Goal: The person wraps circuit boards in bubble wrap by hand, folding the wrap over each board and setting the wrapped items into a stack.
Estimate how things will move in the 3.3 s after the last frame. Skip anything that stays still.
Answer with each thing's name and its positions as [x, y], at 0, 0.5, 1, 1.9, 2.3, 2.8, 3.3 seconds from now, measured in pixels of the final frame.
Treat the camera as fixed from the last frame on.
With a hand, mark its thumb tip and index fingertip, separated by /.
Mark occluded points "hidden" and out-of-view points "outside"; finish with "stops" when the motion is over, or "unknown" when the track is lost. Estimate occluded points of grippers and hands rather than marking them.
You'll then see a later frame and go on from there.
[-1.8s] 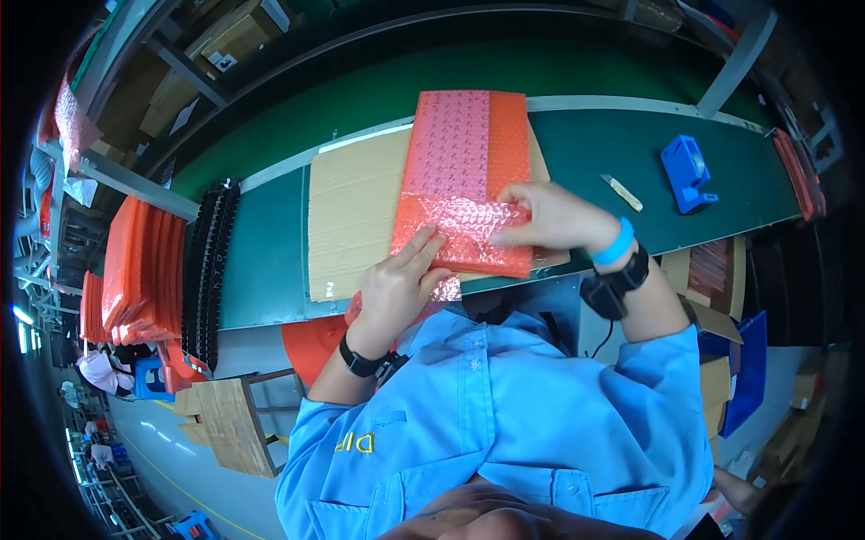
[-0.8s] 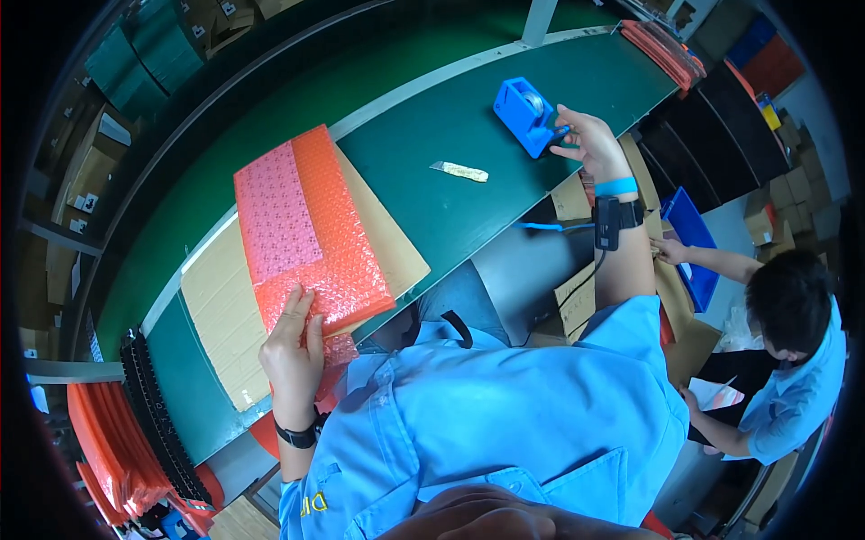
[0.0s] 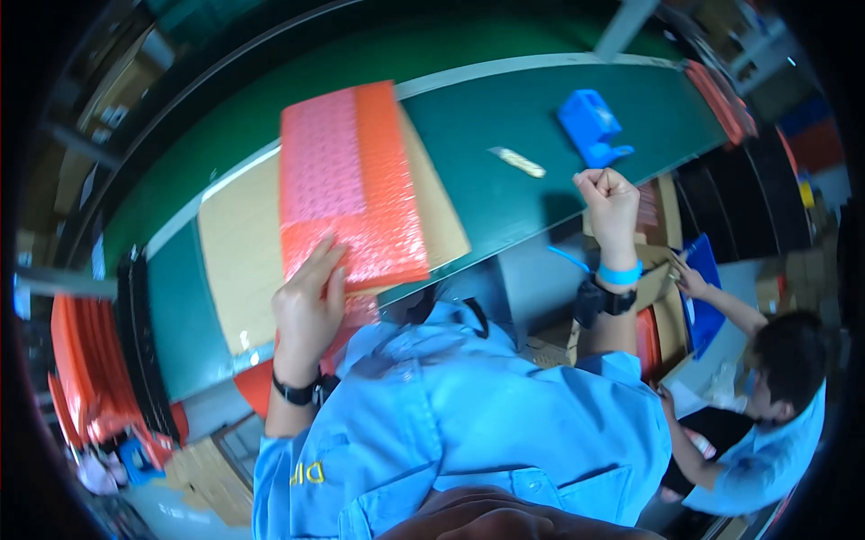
red bubble-wrapped bundle of boards: [349, 186] [328, 201] [324, 200] [292, 223] [308, 301] [330, 300] [314, 314]
left hand: [338, 268]/[337, 247] [340, 266]/[339, 237] [345, 272]/[347, 243] [334, 330]/[313, 299] [273, 350]/[246, 333] [274, 352]/[250, 337] [291, 338]/[260, 304]
right hand: [577, 177]/[601, 200] [344, 228]/[358, 201] [355, 218]/[352, 181] [340, 59]/[350, 11] [438, 241]/[450, 195] [433, 247]/[446, 204] [443, 215]/[444, 195]

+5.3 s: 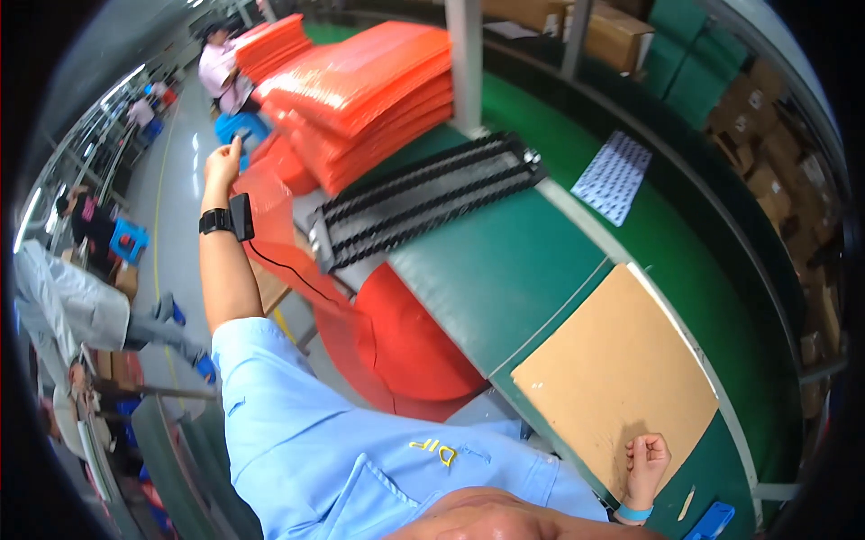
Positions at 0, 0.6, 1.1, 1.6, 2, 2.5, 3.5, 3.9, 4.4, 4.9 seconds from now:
long red bubble wrap sheet: [304, 277] outside outside [646, 514] [623, 512] [639, 485] [625, 457] [622, 455] [646, 498] outside
white keyboard circuit board: [612, 177] [612, 177] [612, 177] [612, 177] [612, 177] [679, 242] [681, 215] [676, 178] [615, 294] [736, 455]
left hand: [237, 138]/[229, 146] [531, 538]/[555, 443] [567, 512]/[610, 365] [439, 366]/[468, 378] [498, 493]/[516, 484] [677, 299]/[657, 240] [672, 257]/[641, 242] [677, 186]/[666, 193] [732, 259]/[729, 260] [713, 460]/[701, 437]
right hand: [638, 435]/[637, 440] [460, 505]/[476, 405] [691, 462]/[703, 412] [759, 400]/[765, 394] [595, 436]/[618, 402] [623, 443]/[646, 408] [679, 376]/[681, 367] [678, 369]/[682, 359] [737, 390]/[700, 394] [734, 469]/[736, 445]

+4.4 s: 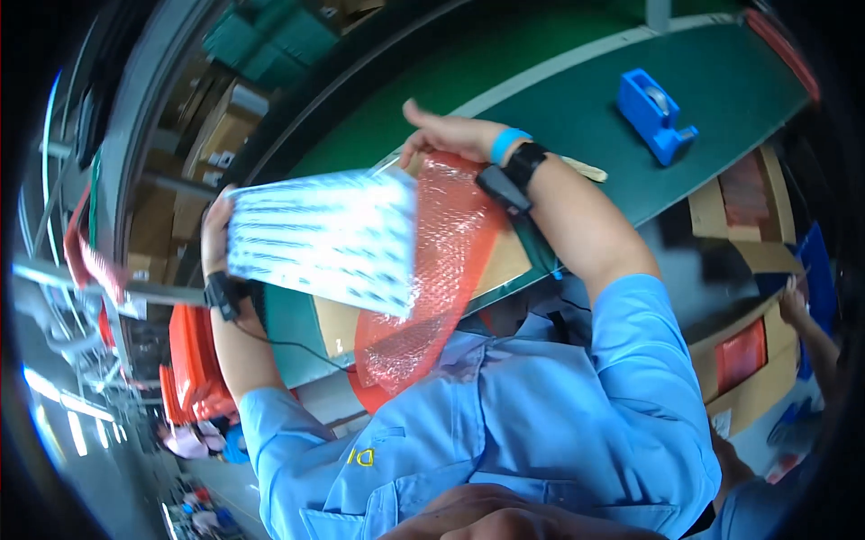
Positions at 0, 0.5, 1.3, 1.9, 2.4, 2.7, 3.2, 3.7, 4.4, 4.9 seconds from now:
long red bubble wrap sheet: [435, 277] [422, 311] [295, 315] [316, 184] [318, 278] [423, 160] [460, 162] [450, 176] [385, 315] [373, 296]
white keyboard circuit board: [324, 240] [381, 153] [276, 281] [356, 298] [367, 284] [368, 235] [380, 225] [361, 239] [272, 203] [291, 121]
left hand: [229, 198]/[241, 189] [305, 239]/[388, 195] [198, 205]/[215, 174] [270, 210]/[293, 186] [265, 174]/[268, 162] [304, 159]/[329, 146] [312, 210]/[338, 170] [317, 237]/[315, 185] [377, 350]/[377, 333] [366, 376]/[369, 378]
right hand: [402, 117]/[404, 166] [402, 148]/[397, 141] [328, 223]/[309, 180] [384, 294]/[368, 272] [388, 289]/[372, 274] [387, 239]/[373, 219] [400, 237]/[389, 195] [381, 269]/[372, 243] [260, 46]/[267, 38] outside

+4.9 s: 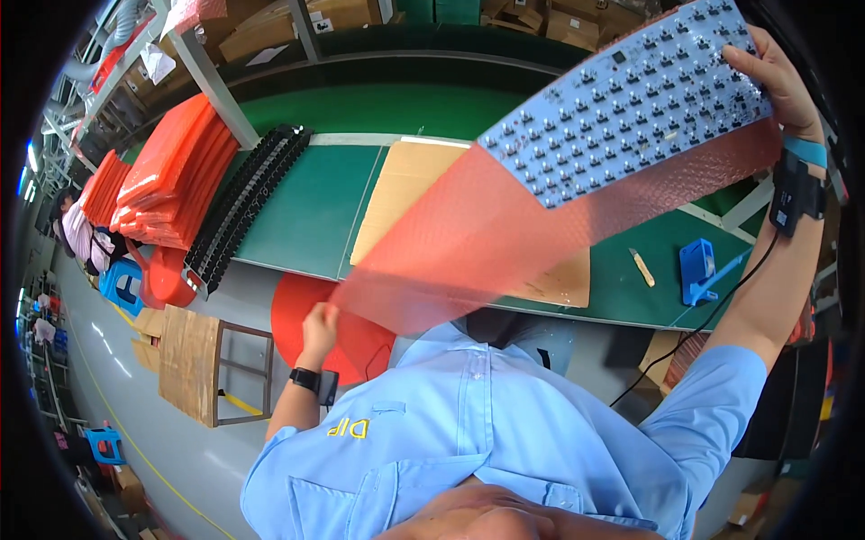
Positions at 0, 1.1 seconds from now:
long red bubble wrap sheet: [493, 243] [473, 289]
white keyboard circuit board: [624, 108] [520, 194]
left hand: [334, 307]/[333, 311] [376, 383]/[378, 383]
right hand: [723, 55]/[703, 40] [486, 249]/[496, 221]

